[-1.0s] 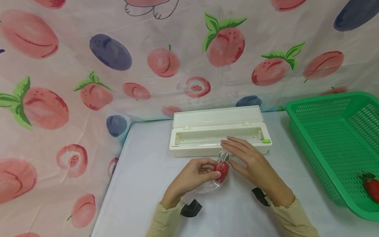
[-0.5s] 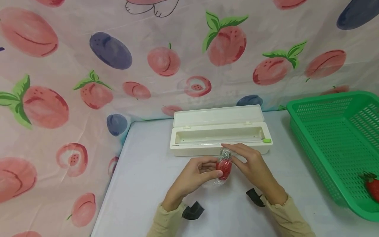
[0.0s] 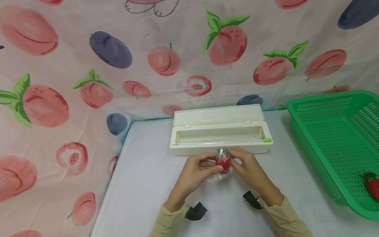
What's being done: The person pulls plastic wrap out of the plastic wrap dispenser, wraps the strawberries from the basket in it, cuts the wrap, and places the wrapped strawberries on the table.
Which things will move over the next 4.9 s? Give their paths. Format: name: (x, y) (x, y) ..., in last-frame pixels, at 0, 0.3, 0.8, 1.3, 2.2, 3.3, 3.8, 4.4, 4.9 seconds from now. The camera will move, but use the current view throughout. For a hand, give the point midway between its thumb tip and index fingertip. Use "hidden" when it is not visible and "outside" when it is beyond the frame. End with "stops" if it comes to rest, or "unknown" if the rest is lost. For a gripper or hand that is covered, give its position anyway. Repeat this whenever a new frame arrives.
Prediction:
plastic-wrapped red strawberry: (223, 163) (223, 160) (222, 157) (222, 157) (220, 156) (216, 155) (214, 154) (217, 156) (223, 159)
left hand: (223, 162) (222, 158) (221, 156) (220, 156) (220, 154) (217, 152) (214, 152) (216, 154) (224, 156)
right hand: (224, 155) (223, 153) (223, 155) (222, 155) (219, 161) (221, 158) (229, 152) stops

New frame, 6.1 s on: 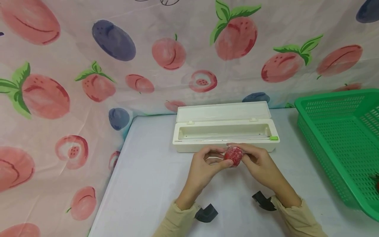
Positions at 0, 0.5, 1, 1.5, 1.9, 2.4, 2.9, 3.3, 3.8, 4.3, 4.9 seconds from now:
plastic-wrapped red strawberry: (233, 155) (233, 154) (232, 154) (232, 154) (231, 152) (231, 151) (229, 151) (227, 152) (226, 153) (227, 154) (212, 154)
left hand: (230, 155) (230, 153) (230, 154) (231, 154) (231, 155) (228, 153) (223, 149) (225, 149) (225, 151) (225, 152) (211, 152)
right hand: (235, 148) (232, 149) (231, 147) (231, 147) (233, 148) (236, 146) (232, 150) (231, 153) (230, 151) (229, 152) (224, 151)

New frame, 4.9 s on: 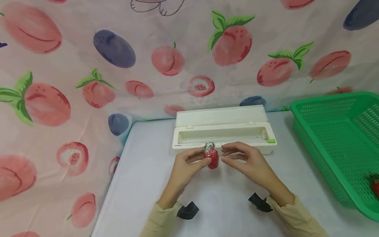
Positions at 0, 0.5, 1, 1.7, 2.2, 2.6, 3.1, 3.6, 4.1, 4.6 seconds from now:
plastic-wrapped red strawberry: (211, 157) (187, 161) (170, 170) (161, 173) (159, 172) stops
left hand: (211, 154) (188, 158) (171, 165) (160, 169) (157, 164) (160, 154) (178, 145) (196, 141) (205, 139) (209, 139)
right hand: (223, 154) (237, 155) (251, 157) (258, 158) (258, 158) (257, 154) (252, 147) (244, 140) (238, 139) (237, 139)

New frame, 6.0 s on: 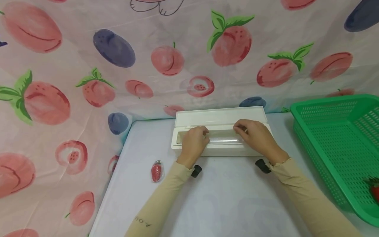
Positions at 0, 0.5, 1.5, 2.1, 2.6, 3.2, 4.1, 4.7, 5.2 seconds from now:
clear plastic wrap sheet: (222, 137) (216, 136) (218, 138) (219, 136) (218, 134) (219, 133) (219, 131) (219, 129) (220, 128)
left hand: (208, 135) (193, 136) (187, 135) (186, 133) (183, 130) (183, 127) (181, 125) (179, 124) (177, 123)
right hand: (235, 130) (237, 130) (250, 135) (254, 131) (254, 125) (257, 123) (259, 121) (261, 116) (263, 114)

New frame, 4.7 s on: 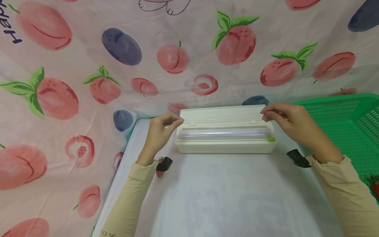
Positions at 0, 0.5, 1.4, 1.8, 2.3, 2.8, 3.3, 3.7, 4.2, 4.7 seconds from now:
clear plastic wrap sheet: (223, 126) (224, 125) (225, 123) (226, 122) (226, 121) (226, 120) (226, 120) (226, 124) (227, 128) (227, 135)
left hand: (184, 122) (182, 121) (179, 117) (177, 115) (175, 113) (174, 112) (171, 111) (171, 117) (172, 121) (174, 129)
right hand: (264, 115) (266, 112) (269, 109) (272, 106) (274, 105) (276, 102) (278, 101) (279, 107) (278, 113) (277, 123)

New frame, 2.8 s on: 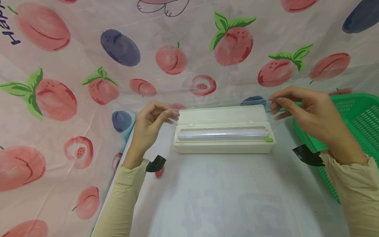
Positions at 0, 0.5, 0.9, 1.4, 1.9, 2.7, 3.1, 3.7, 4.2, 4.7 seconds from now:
clear plastic wrap sheet: (224, 120) (224, 120) (225, 124) (225, 128) (226, 135) (227, 158) (226, 167) (226, 169) (227, 172) (227, 174)
left hand: (172, 112) (169, 111) (170, 117) (170, 121) (173, 129) (180, 158) (183, 170) (190, 181) (193, 185) (193, 195)
right hand: (273, 102) (275, 101) (276, 107) (275, 113) (274, 123) (275, 157) (270, 173) (263, 185) (261, 188) (263, 197)

